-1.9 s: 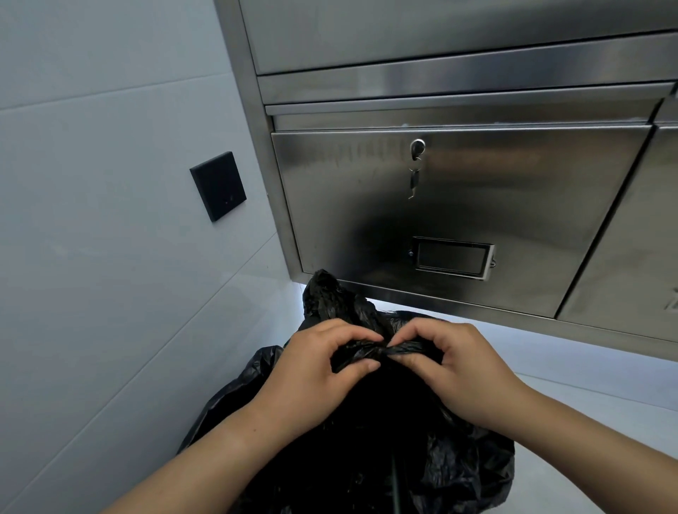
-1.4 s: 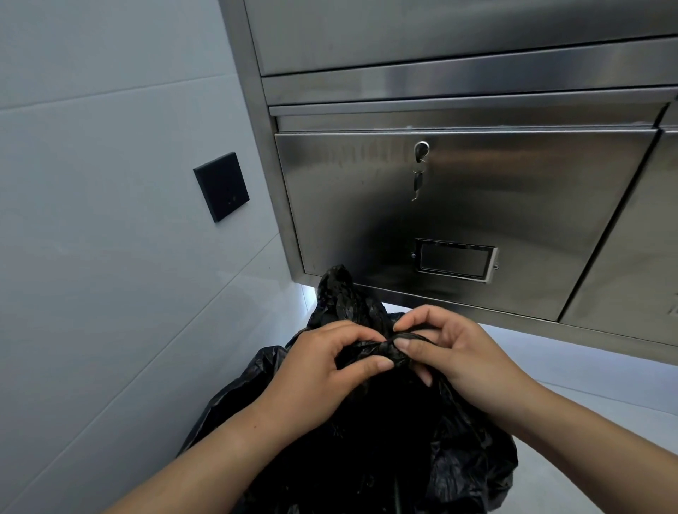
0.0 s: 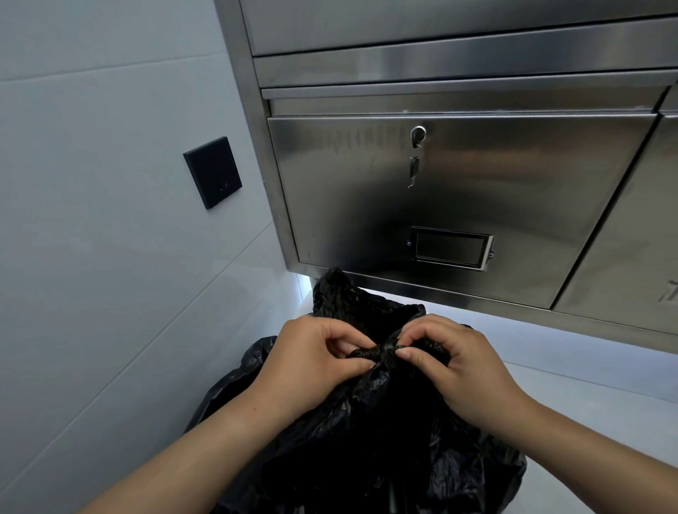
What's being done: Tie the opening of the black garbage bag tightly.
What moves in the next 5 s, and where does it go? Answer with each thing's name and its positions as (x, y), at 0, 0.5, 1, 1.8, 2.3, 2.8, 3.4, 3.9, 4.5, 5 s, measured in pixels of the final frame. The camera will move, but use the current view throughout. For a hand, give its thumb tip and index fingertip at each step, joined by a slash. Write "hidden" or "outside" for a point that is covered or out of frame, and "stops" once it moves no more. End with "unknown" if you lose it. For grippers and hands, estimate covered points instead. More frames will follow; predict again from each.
black garbage bag: (366, 424) (359, 421) (363, 421) (358, 483) (356, 469) (357, 470) (357, 471) (363, 474) (363, 475) (351, 445)
left hand: (378, 365)/(384, 347) (347, 349)/(351, 338) (363, 320)/(365, 324) (405, 382)/(383, 377) (382, 362)/(381, 373) (399, 362)/(384, 389) (395, 375)/(393, 381) (380, 402)/(382, 391) (377, 395)/(384, 389) (329, 353)/(335, 357)
right hand: (394, 350)/(398, 351) (436, 342)/(438, 346) (419, 322)/(422, 325) (405, 375)/(399, 370) (413, 357)/(418, 364) (391, 380)/(391, 371) (398, 386)/(404, 379) (413, 382)/(420, 390) (422, 376)/(425, 379) (465, 372)/(470, 379)

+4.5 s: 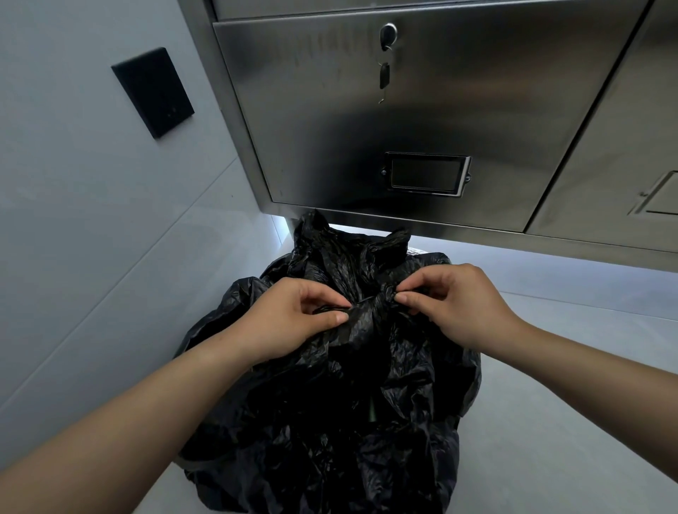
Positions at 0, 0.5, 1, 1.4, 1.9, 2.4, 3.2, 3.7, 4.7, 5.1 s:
black garbage bag: (337, 387) (325, 362) (318, 352) (333, 363) (324, 358) (324, 355) (317, 361) (315, 350) stops
left hand: (349, 317)/(356, 310) (301, 282)/(306, 284) (338, 222)/(338, 224) (382, 297)/(392, 241) (349, 280)/(355, 278) (321, 276)/(332, 244) (329, 312)/(329, 302) (265, 279)/(269, 282) (321, 275)/(331, 272) (327, 272)/(334, 265)
right hand: (393, 295)/(395, 297) (435, 289)/(439, 295) (398, 258)/(399, 256) (390, 281)/(384, 273) (404, 299)/(403, 297) (370, 301)/(376, 294) (382, 297)/(388, 289) (439, 290)/(444, 291) (383, 305)/(390, 284) (388, 281)/(394, 273)

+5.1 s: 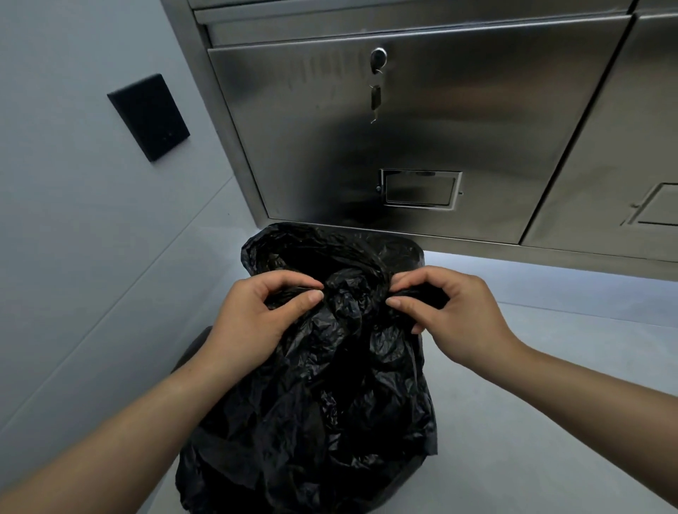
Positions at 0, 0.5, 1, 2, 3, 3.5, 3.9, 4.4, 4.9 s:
black garbage bag: (316, 376) (318, 392) (309, 375) (317, 386) (314, 391) (315, 391) (309, 387) (315, 385) (308, 397)
left hand: (322, 294)/(329, 286) (294, 332)/(297, 341) (267, 266)/(279, 275) (295, 334)/(282, 352) (284, 365)/(271, 373) (299, 294)/(293, 316) (276, 329)/(296, 327) (327, 366)/(325, 347) (333, 472)/(334, 363)
right hand: (384, 300)/(389, 293) (420, 337)/(429, 340) (416, 294)/(417, 293) (406, 322)/(413, 333) (419, 348)/(427, 353) (391, 307)/(369, 309) (374, 324)/(366, 315) (355, 354)/(346, 336) (367, 367)/(355, 354)

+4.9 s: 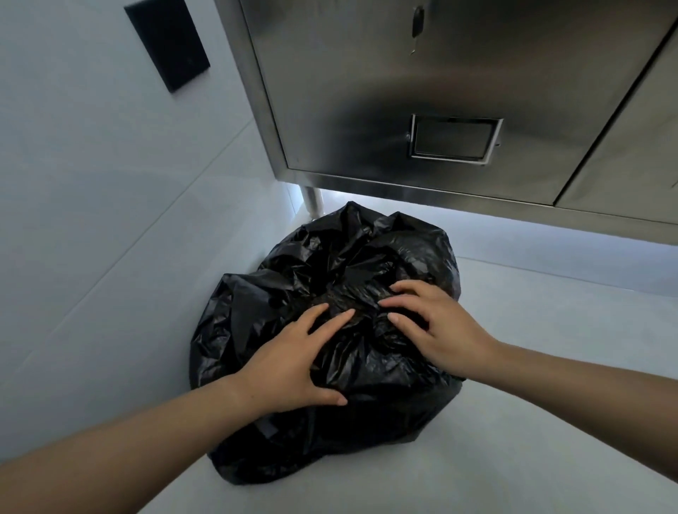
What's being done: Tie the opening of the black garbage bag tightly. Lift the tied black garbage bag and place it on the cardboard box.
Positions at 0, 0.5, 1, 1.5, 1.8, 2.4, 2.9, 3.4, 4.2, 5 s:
black garbage bag: (328, 339) (325, 335) (321, 333) (304, 341) (307, 341) (303, 342) (294, 313) hidden hidden hidden
left hand: (350, 408)/(355, 309) (335, 359)/(348, 306) (342, 339)/(359, 308) (315, 340)/(313, 326) (300, 348)/(305, 325) (306, 368)/(323, 344) (260, 303)/(266, 288) unknown
right hand: (388, 315)/(376, 303) (370, 323)/(367, 311) (351, 367)/(346, 293) (322, 370)/(308, 320) (332, 354)/(319, 323) (311, 355)/(316, 335) (310, 321)/(313, 307) unknown

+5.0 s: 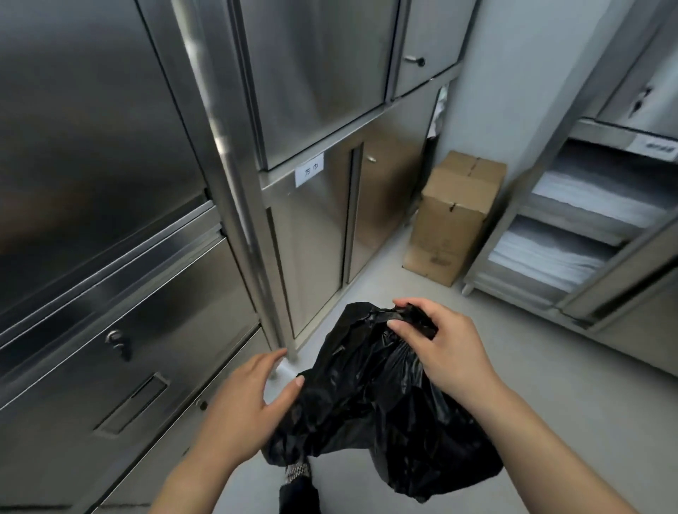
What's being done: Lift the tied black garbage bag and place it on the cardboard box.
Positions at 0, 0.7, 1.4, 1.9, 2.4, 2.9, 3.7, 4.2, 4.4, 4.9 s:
black garbage bag: (383, 397) (452, 213) (530, 153) (554, 131) (526, 91) (523, 32) outside outside (539, 16) (518, 64)
left hand: (302, 378)/(292, 344) (406, 205)/(405, 199) (479, 162)/(481, 150) (490, 138)/(494, 132) (492, 77)/(495, 73) (498, 12)/(500, 1) outside outside outside (502, 52)/(506, 47)
right hand: (388, 323)/(389, 303) (503, 150)/(509, 142) (566, 99)/(570, 91) (607, 88)/(612, 80) (585, 55)/(589, 46) outside outside outside outside (553, 37)/(556, 34)

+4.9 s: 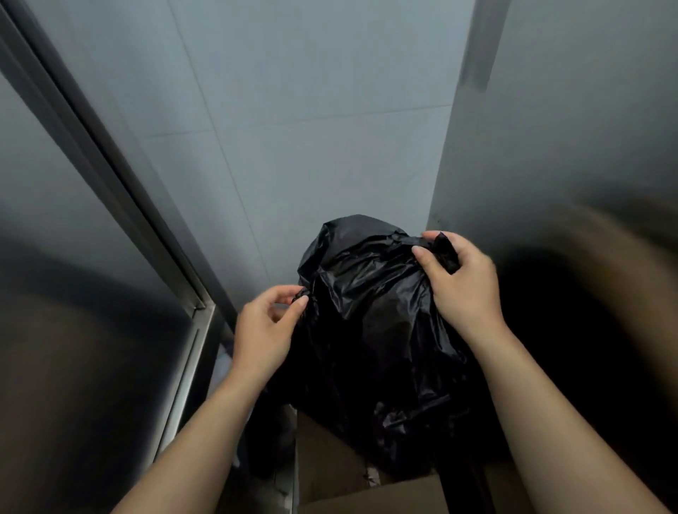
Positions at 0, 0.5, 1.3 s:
black garbage bag: (371, 344) (349, 381) (346, 407)
left hand: (304, 298)/(306, 291) (319, 391)/(317, 373) (347, 430)/(338, 393)
right hand: (415, 247)/(419, 236) (384, 349)/(390, 335) (373, 392)/(386, 359)

